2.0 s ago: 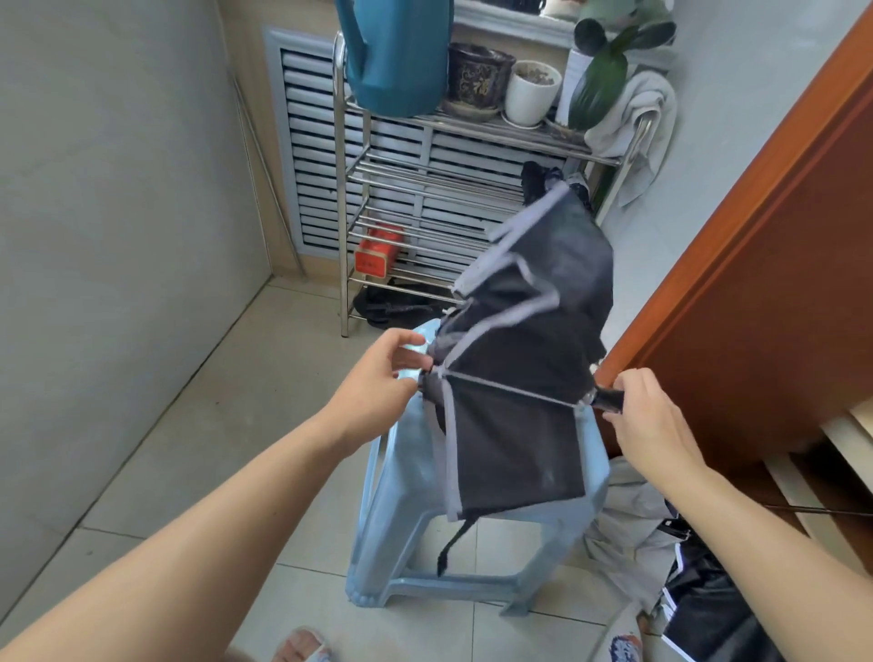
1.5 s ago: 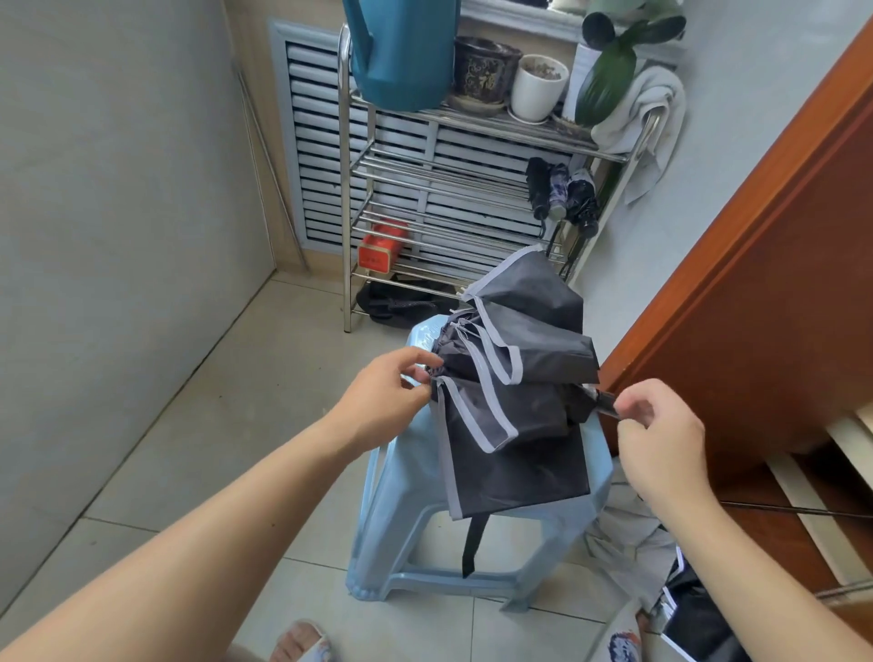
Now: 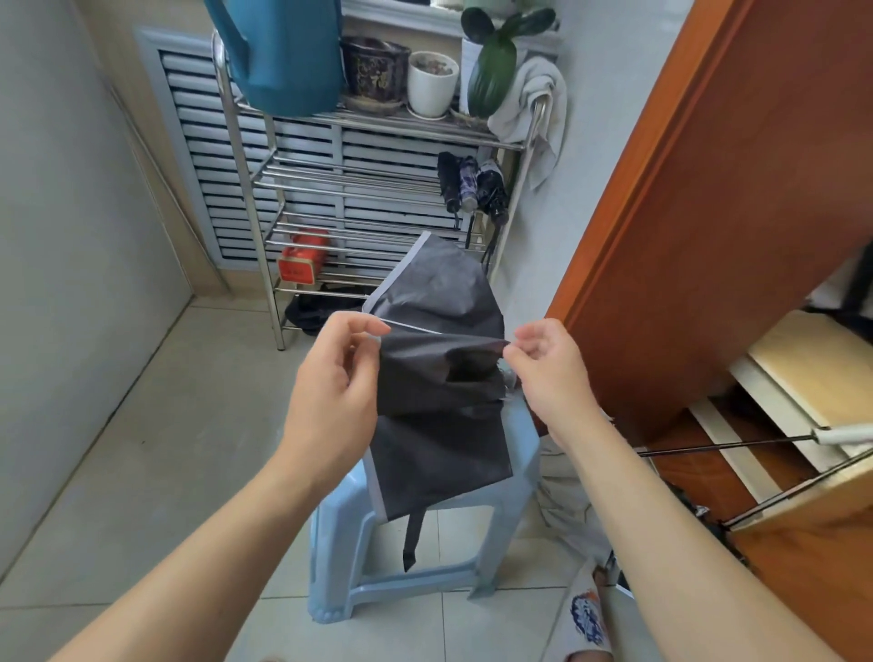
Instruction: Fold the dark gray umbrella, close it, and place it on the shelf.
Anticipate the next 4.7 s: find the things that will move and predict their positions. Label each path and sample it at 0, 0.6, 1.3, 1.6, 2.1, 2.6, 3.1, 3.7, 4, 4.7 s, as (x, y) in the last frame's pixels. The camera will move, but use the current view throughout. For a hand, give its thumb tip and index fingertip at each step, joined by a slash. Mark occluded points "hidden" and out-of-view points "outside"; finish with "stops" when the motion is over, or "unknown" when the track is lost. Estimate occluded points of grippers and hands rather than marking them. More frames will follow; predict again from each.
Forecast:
left hand: (367, 340)/(387, 341) (363, 343)/(386, 339) (383, 356)/(400, 351) (389, 354)/(398, 360) (382, 349)/(390, 348) (380, 347)/(390, 349) (388, 344)/(389, 346) (383, 346)/(391, 350) (391, 349)/(401, 352) (397, 356)/(405, 364)
right hand: (509, 345)/(510, 334) (483, 362)/(508, 288) (490, 345)/(494, 321) (525, 323)/(519, 309) (527, 370)/(541, 319) (507, 395)/(512, 328) (496, 393)/(504, 328) (523, 371)/(526, 334) (498, 387)/(518, 326) (513, 384)/(523, 327)

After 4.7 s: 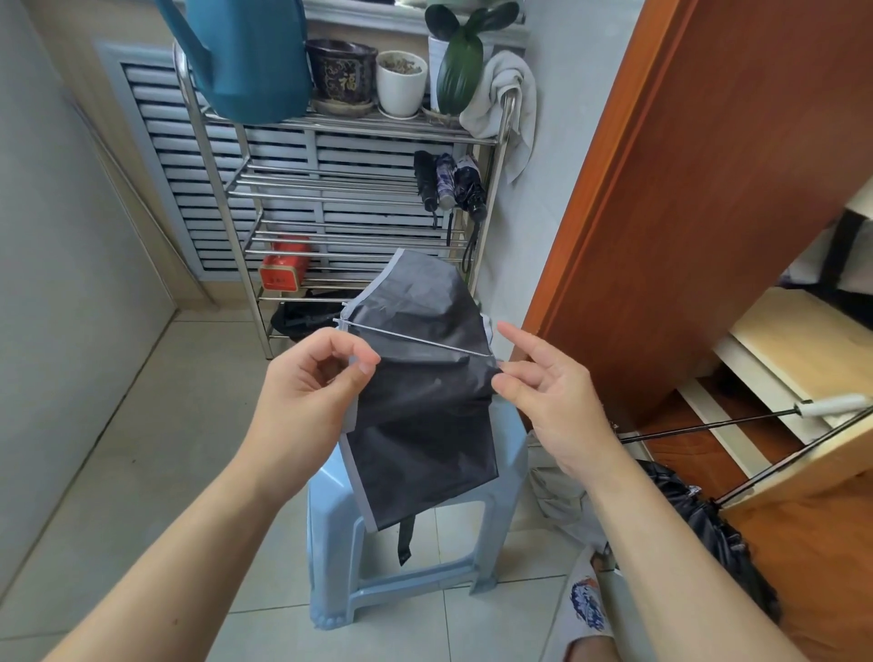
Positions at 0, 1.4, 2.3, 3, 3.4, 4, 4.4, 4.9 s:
left hand: (372, 359)/(378, 367) (349, 363)/(339, 352) (345, 380)/(344, 325) (354, 365)/(341, 338) (350, 365)/(356, 366) (362, 429)/(365, 376) (321, 405)/(344, 391) (324, 427)/(352, 419)
right hand: (492, 379)/(498, 322) (518, 333)/(510, 332) (526, 330)/(519, 325) (529, 322)/(523, 316) (515, 338)/(512, 313) (463, 373)/(461, 373) (469, 407)/(448, 385) (443, 502)/(432, 462)

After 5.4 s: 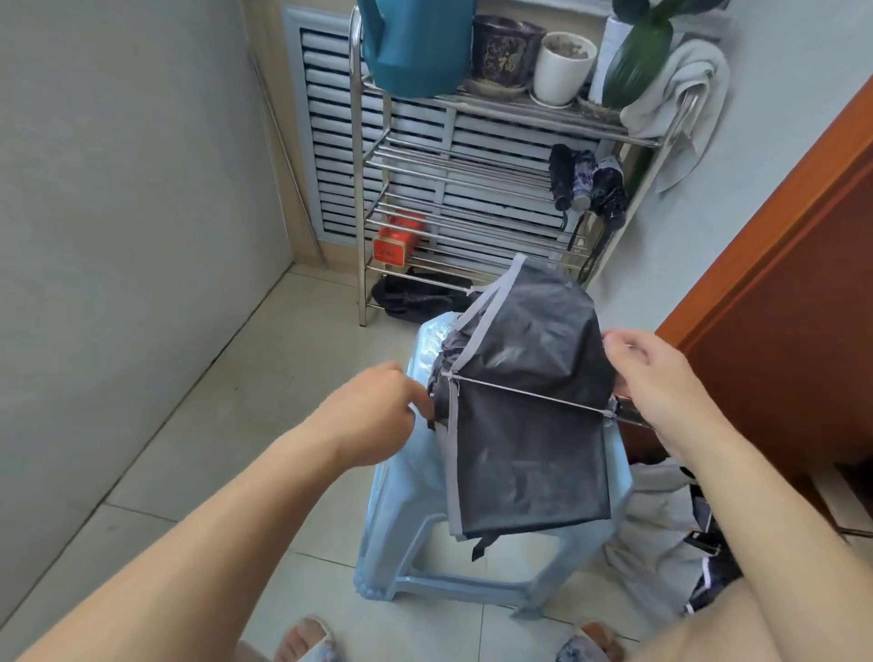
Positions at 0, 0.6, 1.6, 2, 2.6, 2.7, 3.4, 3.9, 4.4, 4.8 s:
dark gray umbrella with light gray trim: (525, 396) (524, 395) (532, 397) (540, 393) (538, 396) (536, 399) (540, 396) (554, 395) (559, 397) (568, 397)
left hand: (401, 397)/(443, 408) (451, 384)/(437, 361) (468, 349)/(474, 326) (461, 343)/(463, 309) (466, 362)/(466, 329) (465, 371)/(462, 333) (463, 337)/(480, 337) (531, 317)/(530, 342) (517, 344)/(536, 335) (529, 350)/(517, 371)
right hand: (603, 333)/(592, 334) (604, 352)/(600, 349) (608, 390)/(602, 364) (618, 345)/(616, 319) (617, 332)/(616, 308) (620, 341)/(622, 308) (658, 332)/(648, 322) (635, 379)/(646, 309) (654, 359)/(655, 306) (656, 346)/(677, 317)

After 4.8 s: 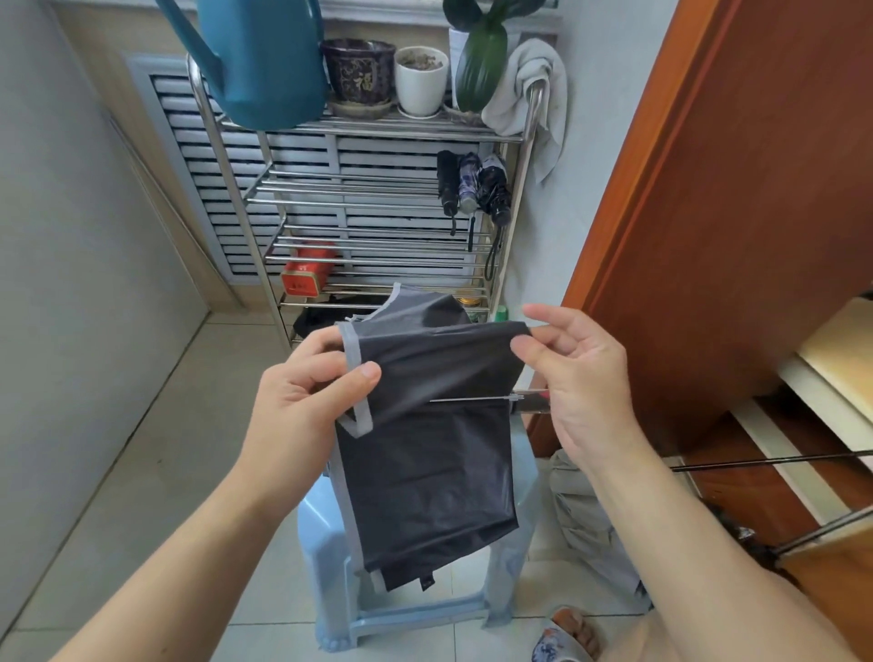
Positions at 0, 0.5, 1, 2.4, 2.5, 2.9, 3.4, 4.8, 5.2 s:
left hand: (372, 376)/(374, 397) (365, 340)/(379, 345) (317, 387)/(339, 358) (324, 379)/(332, 390) (330, 368)/(347, 384) (350, 393)/(338, 398) (339, 433)/(334, 407) (342, 413)/(350, 380) (339, 420)/(371, 357)
right hand: (511, 341)/(521, 309) (491, 338)/(487, 315) (485, 336)/(483, 309) (500, 504)/(501, 512) (496, 513)/(492, 521) (537, 415)/(530, 391) (547, 416)/(518, 378) (483, 373)/(474, 419) (487, 384)/(485, 388)

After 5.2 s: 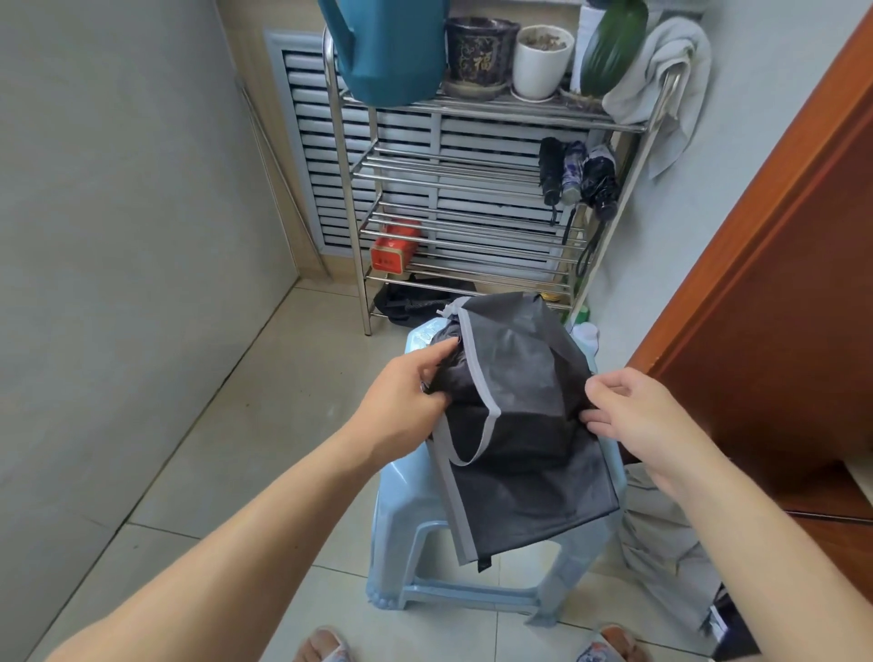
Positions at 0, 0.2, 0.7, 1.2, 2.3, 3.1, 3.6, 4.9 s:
dark gray umbrella with light gray trim: (518, 412) (519, 414) (520, 415) (528, 412) (536, 414) (536, 415) (533, 415) (558, 425)
left hand: (437, 392)/(477, 336) (454, 366)/(456, 357) (453, 371)/(466, 341) (452, 376)/(457, 336) (458, 392)/(458, 356) (436, 377)/(442, 364) (444, 374)/(444, 335) (508, 347)/(530, 309)
right hand: (586, 381)/(584, 386) (587, 386)/(581, 387) (595, 391)/(584, 383) (618, 344)/(607, 321) (647, 361)/(642, 329) (635, 366)/(641, 330) (633, 361)/(629, 336) (659, 333)/(619, 330)

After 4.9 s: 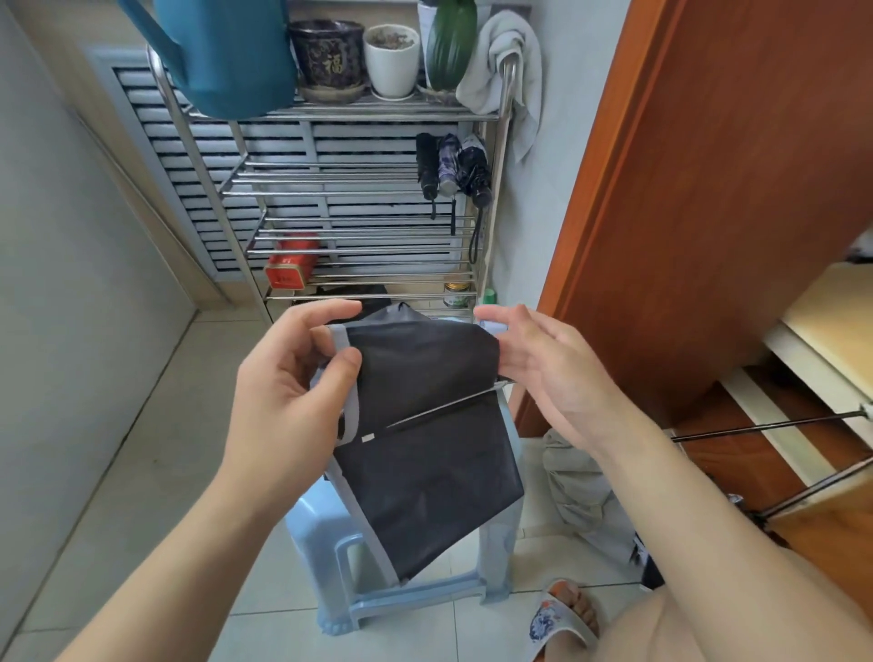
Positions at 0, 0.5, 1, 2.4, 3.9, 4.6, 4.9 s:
left hand: (353, 353)/(363, 312) (345, 362)/(359, 319) (354, 367)/(361, 324) (312, 413)/(323, 387) (327, 392)/(331, 362) (317, 398)/(303, 393) (299, 394)/(317, 375)
right hand: (505, 310)/(476, 312) (493, 325)/(481, 303) (499, 312)/(487, 297) (482, 323)/(481, 324) (499, 325)/(494, 318) stops

